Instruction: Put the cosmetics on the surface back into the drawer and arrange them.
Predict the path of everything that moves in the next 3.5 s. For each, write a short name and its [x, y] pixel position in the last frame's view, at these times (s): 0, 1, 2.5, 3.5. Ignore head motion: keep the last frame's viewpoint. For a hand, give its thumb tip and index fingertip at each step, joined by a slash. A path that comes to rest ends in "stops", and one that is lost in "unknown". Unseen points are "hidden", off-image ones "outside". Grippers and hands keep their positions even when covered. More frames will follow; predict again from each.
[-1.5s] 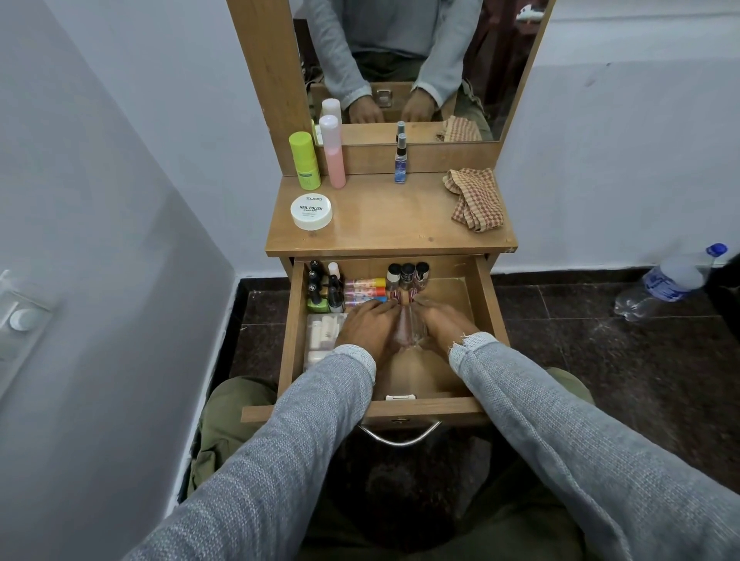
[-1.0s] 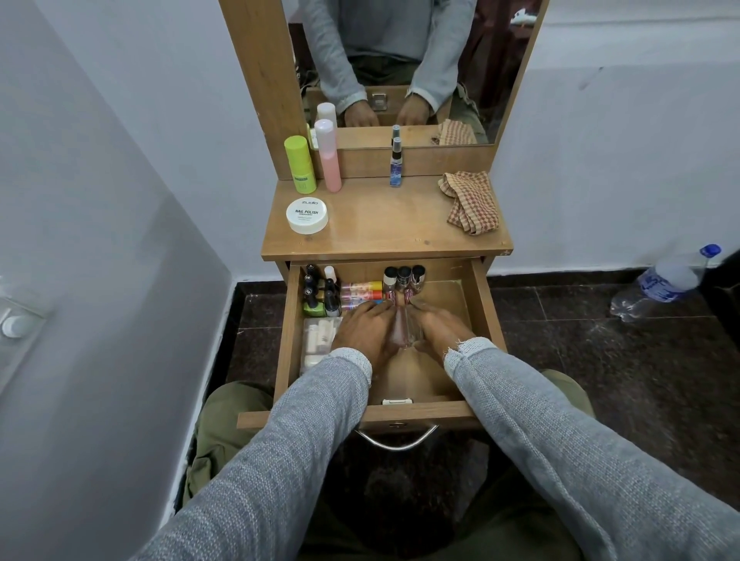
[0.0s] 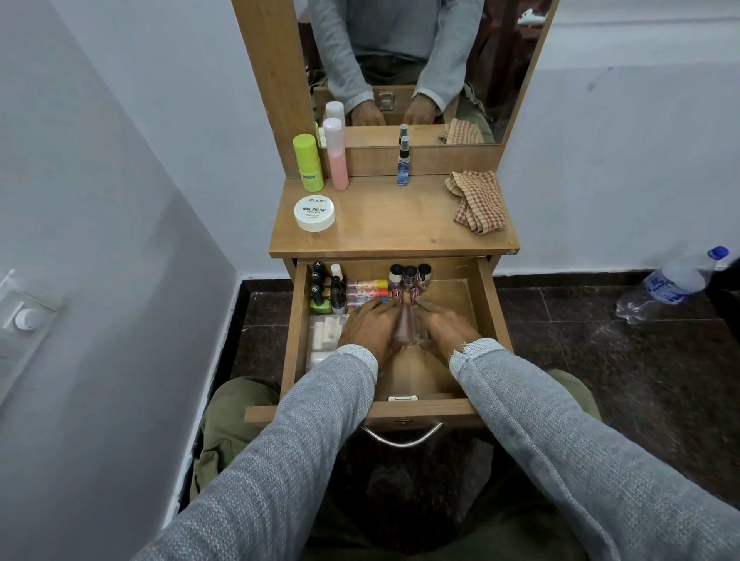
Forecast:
small blue spray bottle: [404, 165] [404, 165] [402, 163] [443, 288]
left hand: [399, 336]/[401, 298] [401, 338]/[400, 297] [377, 246]/[373, 191] [371, 238]/[371, 198]
right hand: [423, 339]/[409, 302] [423, 339]/[410, 301] [397, 176]/[394, 137] [440, 292]/[444, 282]

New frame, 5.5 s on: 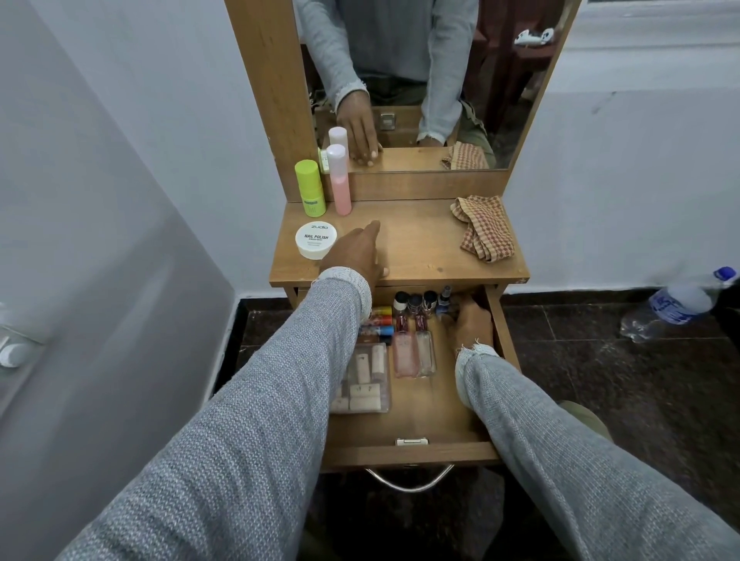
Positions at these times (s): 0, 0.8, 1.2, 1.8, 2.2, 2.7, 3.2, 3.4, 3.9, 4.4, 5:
lime green bottle: [311, 189] [311, 188] [314, 189] [357, 231] [441, 346] [458, 332] [462, 331] [462, 325] [463, 304] stops
left hand: [379, 270]/[374, 227] [310, 187]/[299, 164] [314, 182]/[306, 161] [362, 226]/[339, 193] [408, 354]/[397, 320] [415, 375]/[423, 335] [415, 372]/[430, 340] stops
right hand: [446, 320]/[447, 314] [391, 282]/[401, 287] [407, 294]/[415, 299] [395, 300]/[410, 266] [431, 353]/[438, 331] [457, 340]/[463, 314] [438, 367]/[445, 335] [438, 366]/[446, 337] [442, 354]/[452, 326] stops

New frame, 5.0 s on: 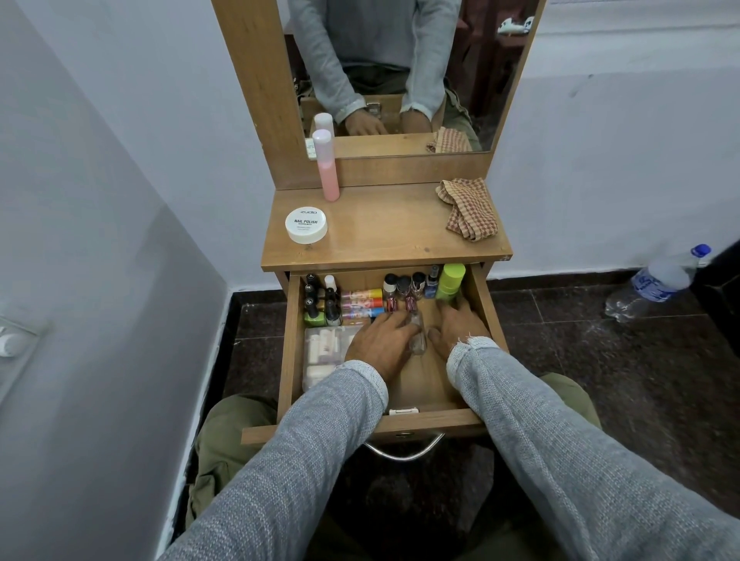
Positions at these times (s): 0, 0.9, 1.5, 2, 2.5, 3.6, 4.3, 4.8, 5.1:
pink bottle with white cap: [327, 165] [327, 165] [326, 161] [382, 220] [444, 331] [437, 335] [433, 328] stops
left hand: [408, 345]/[417, 321] [358, 225]/[356, 225] [341, 164]/[325, 169] [388, 228]/[382, 236] [401, 335]/[398, 327] [377, 359]/[391, 329] [380, 349]/[392, 330] stops
right hand: [432, 328]/[439, 302] [401, 268]/[406, 268] [381, 252]/[383, 241] [398, 240]/[408, 214] [442, 338]/[455, 316] [436, 367]/[433, 319] [439, 357]/[429, 314] [433, 353]/[427, 315] [436, 360]/[429, 315]

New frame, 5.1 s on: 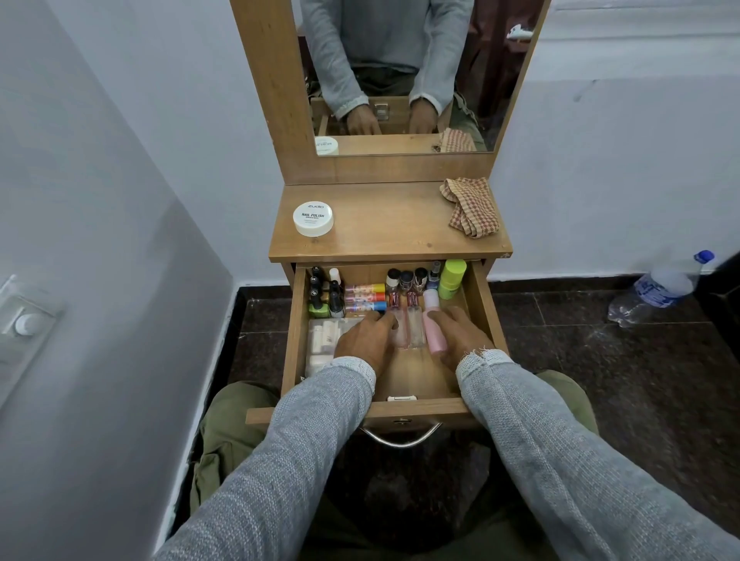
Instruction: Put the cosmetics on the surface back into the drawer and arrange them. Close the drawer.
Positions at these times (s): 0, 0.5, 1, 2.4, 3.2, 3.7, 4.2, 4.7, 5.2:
round white jar: [313, 219] [313, 219] [315, 217] [401, 342] [409, 367] [408, 369] [408, 367] [408, 367] [407, 376]
left hand: [382, 343]/[393, 322] [347, 244]/[342, 242] [330, 235]/[301, 207] [406, 366]/[388, 326] [402, 380]/[403, 345] [403, 377]/[400, 346] [395, 376]/[398, 344] [396, 374]/[399, 344] [397, 348]/[395, 340]
right hand: [435, 354]/[430, 309] [385, 294]/[385, 265] [385, 301]/[388, 273] [413, 367]/[397, 319] [413, 383]/[409, 348] [422, 384]/[409, 350] [424, 380]/[409, 348] [423, 381]/[410, 349] [401, 353]/[417, 371]

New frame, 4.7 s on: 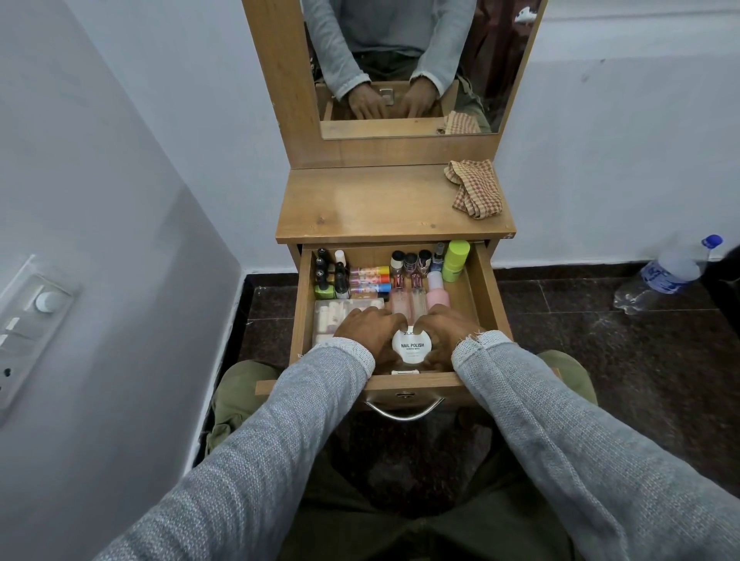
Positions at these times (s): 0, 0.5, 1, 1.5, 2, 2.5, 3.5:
wooden drawer with metal handle: [400, 322] [400, 322] [403, 328] [401, 324] [398, 299] [396, 262] [396, 260]
left hand: [400, 352]/[403, 324] [401, 324]/[399, 316] [386, 416]/[391, 427] [374, 406]/[374, 415] [371, 365]/[370, 371] [371, 287]/[371, 291] [370, 267]/[367, 271]
right hand: [427, 359]/[414, 329] [405, 327]/[421, 345] [430, 411]/[432, 431] [422, 409]/[424, 407] [421, 366]/[426, 373] [413, 284]/[419, 288] [411, 265]/[414, 265]

